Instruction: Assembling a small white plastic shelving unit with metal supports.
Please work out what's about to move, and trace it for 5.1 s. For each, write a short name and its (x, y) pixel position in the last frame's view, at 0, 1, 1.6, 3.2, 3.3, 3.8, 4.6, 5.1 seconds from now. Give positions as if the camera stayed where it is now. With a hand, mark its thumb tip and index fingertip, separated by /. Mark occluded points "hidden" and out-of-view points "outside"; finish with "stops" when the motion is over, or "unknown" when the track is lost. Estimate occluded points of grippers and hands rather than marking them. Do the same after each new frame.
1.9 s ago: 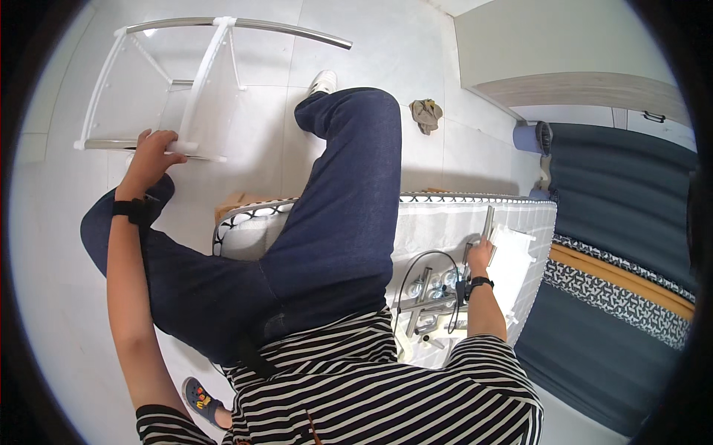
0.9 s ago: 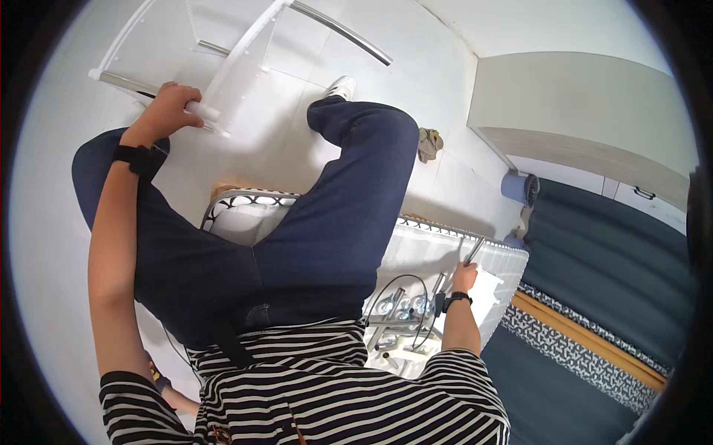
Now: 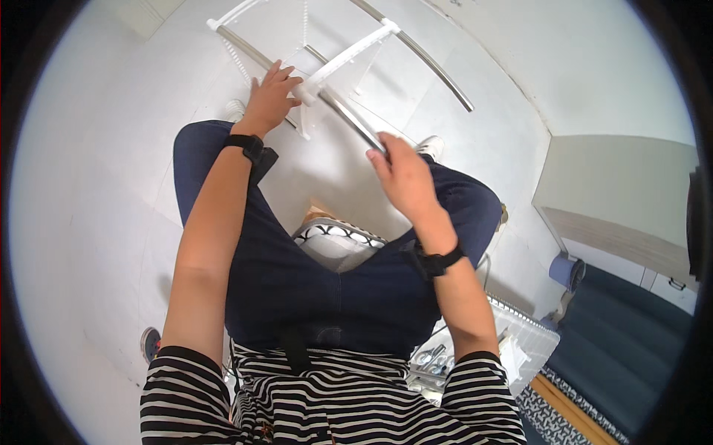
white plastic shelving unit with metal supports: (306, 50) (301, 54) (303, 54) (300, 49) (298, 49) (300, 52) (304, 55) (329, 60)
metal support tube: (359, 126) (359, 141) (359, 138) (356, 143) (356, 141) (357, 138) (357, 139) (362, 143)
left hand: (296, 103)/(296, 85) (310, 113)/(313, 95) (309, 115)/(311, 96) (307, 116)/(311, 98) (307, 116)/(312, 99) (310, 115)/(315, 98) (309, 114)/(315, 95) (326, 128)/(343, 93)
right hand: (377, 156)/(386, 139) (369, 161)/(376, 148) (369, 160)/(376, 145) (368, 153)/(377, 172) (368, 158)/(379, 172) (367, 152)/(381, 168) (367, 149)/(375, 165) (372, 163)/(375, 156)

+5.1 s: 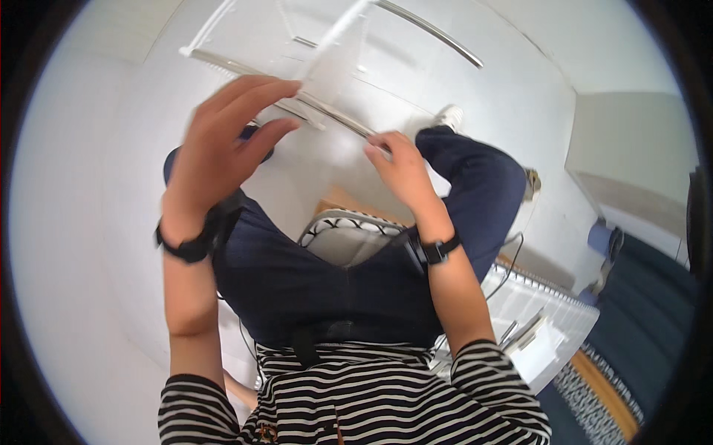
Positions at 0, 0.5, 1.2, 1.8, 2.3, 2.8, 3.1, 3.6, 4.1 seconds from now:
white plastic shelving unit with metal supports: (301, 47) (290, 77) (308, 78) (304, 74) (301, 81) (287, 92) (287, 97) (286, 99) (291, 109)
metal support tube: (356, 126) (342, 119) (346, 118) (342, 118) stops
left hand: (285, 126)/(294, 84) (385, 341)/(409, 289) (427, 372)/(448, 333) (474, 406)/(498, 377) (513, 424)/(533, 401) (540, 435)/(555, 418) (552, 439)/(564, 422) (575, 435)/(584, 421) (590, 425)/(594, 414)
right hand: (369, 146)/(374, 137) (362, 133)/(365, 126) (360, 136)/(362, 136) (353, 137)/(356, 136) (356, 137)/(357, 137) (355, 137)/(359, 133) stops

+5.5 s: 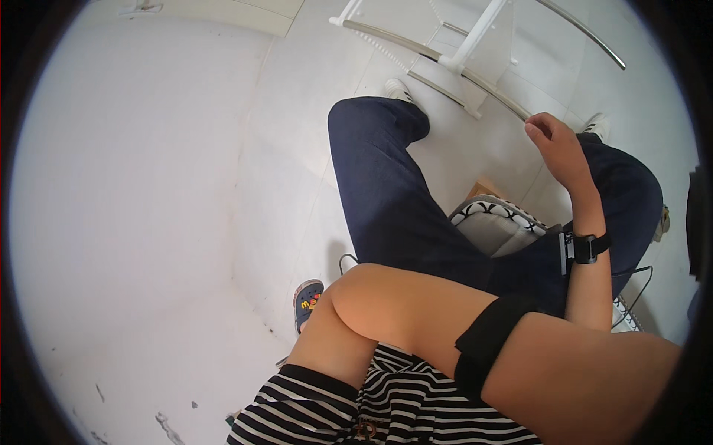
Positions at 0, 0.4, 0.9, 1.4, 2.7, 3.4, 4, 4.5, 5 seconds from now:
white plastic shelving unit with metal supports: (446, 33) (448, 21) (454, 26) (444, 23) (446, 17) (442, 13) (448, 10) (432, 15) (447, 28)
metal support tube: (507, 102) (510, 104) (507, 102) (504, 102) (506, 101) (507, 102) (514, 114) (482, 134) (471, 161)
right hand: (530, 127)/(532, 127) (531, 129)/(533, 128) (527, 124)/(528, 124) (529, 126)/(530, 127) (527, 127)/(529, 127) (531, 128)/(533, 128) (547, 144)/(558, 137) (518, 182)/(522, 171) (592, 104)/(602, 102)

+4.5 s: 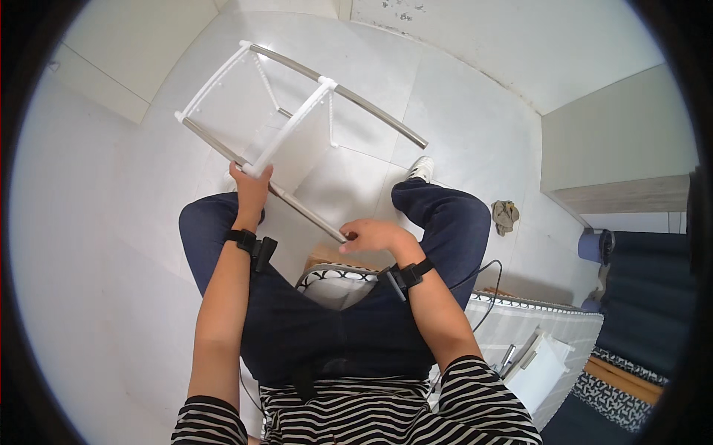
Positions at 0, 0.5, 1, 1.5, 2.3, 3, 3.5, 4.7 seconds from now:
white plastic shelving unit with metal supports: (265, 113) (276, 124) (269, 135) (275, 117) (300, 98) (284, 120) (292, 130) (284, 123)
metal support tube: (309, 214) (305, 238) (279, 251) (292, 239) (299, 215) (315, 207) (317, 229) (319, 219)
left hand: (273, 167)/(241, 161) (261, 187)/(228, 171) (242, 189)/(215, 171) (273, 189)/(241, 171) (292, 196)/(279, 180) (280, 183)/(257, 176) (288, 191)/(274, 174) (292, 183)/(286, 182)
right hand: (346, 245)/(349, 234) (405, 161)/(415, 155) (377, 172)/(383, 182) (380, 179)/(387, 182) (376, 165)/(384, 168) (335, 226)/(345, 216) (339, 255)/(345, 239) (343, 232)/(336, 222)

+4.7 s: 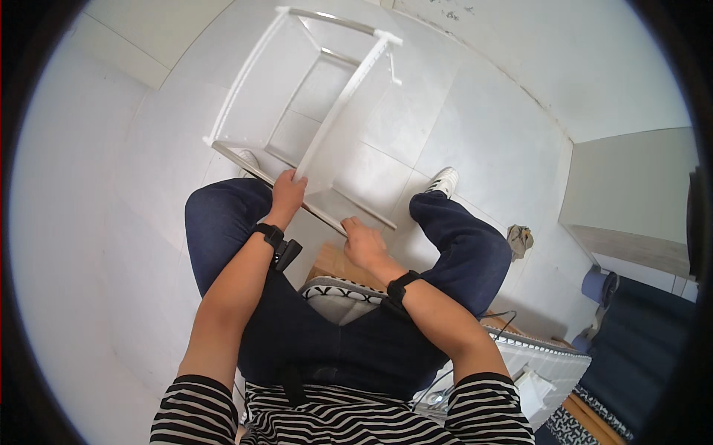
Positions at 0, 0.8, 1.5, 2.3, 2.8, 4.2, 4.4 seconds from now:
white plastic shelving unit with metal supports: (306, 111) (345, 40) (325, 30) (274, 93) (284, 108) (302, 149) (312, 149)
metal support tube: (330, 221) (329, 235) (316, 248) (326, 190) (350, 193) (377, 229) (380, 249)
left hand: (307, 178)/(300, 175) (290, 177)/(282, 167) (299, 178)/(287, 166) (291, 180)/(286, 166) (310, 206)/(306, 201) (320, 241)/(313, 238) (310, 238)/(306, 226)
right hand: (354, 240)/(347, 227) (394, 158)/(381, 147) (474, 39)/(432, 36) (410, 62)/(394, 58) (384, 106)/(376, 103) (392, 151)/(393, 156) (448, 209)/(446, 206)

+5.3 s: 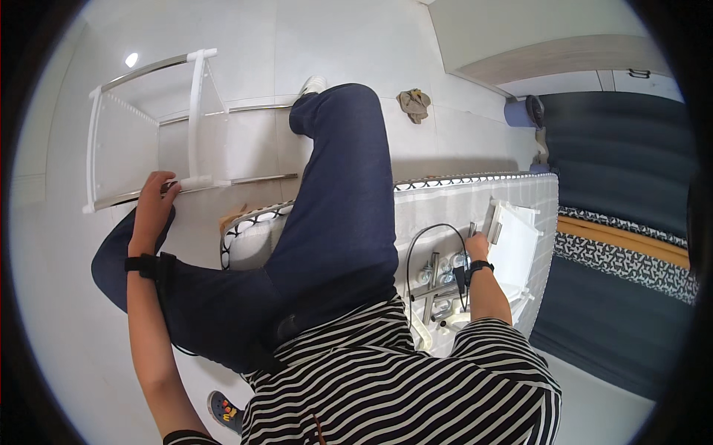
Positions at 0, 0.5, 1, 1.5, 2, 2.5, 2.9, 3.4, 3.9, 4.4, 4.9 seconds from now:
white plastic shelving unit with metal supports: (158, 133) (158, 142) (148, 143) (143, 139) (124, 131) (128, 138) (125, 136) (123, 139) (128, 142) stops
metal support tube: (263, 178) (259, 180) (243, 180) (234, 181) (213, 172) (205, 171) (203, 171) (202, 173) (202, 176) (203, 179) (203, 185)
metal support tube: (471, 236) (478, 232) (442, 276) (441, 182) (208, 141) (230, 156) (228, 153) (229, 153) (224, 152) (232, 151) (223, 155)
left hand: (175, 186)/(171, 176) (182, 188)/(176, 176) (184, 188)/(178, 176) (193, 183)/(187, 170) (169, 173)/(158, 157) (176, 167)/(165, 156) (177, 167)/(166, 157) (178, 165)/(167, 156) (177, 162)/(168, 146) (178, 162)/(170, 148) (175, 166)/(167, 154)
right hand: (473, 238)/(475, 236) (476, 234)/(483, 228) (439, 296)/(442, 286) (431, 183)/(439, 189) (218, 150)/(222, 134) (233, 165)/(229, 149) (233, 162)/(232, 146) (232, 162)/(233, 146) (226, 158)/(227, 146) (233, 161)/(249, 149) (230, 169)/(250, 157)

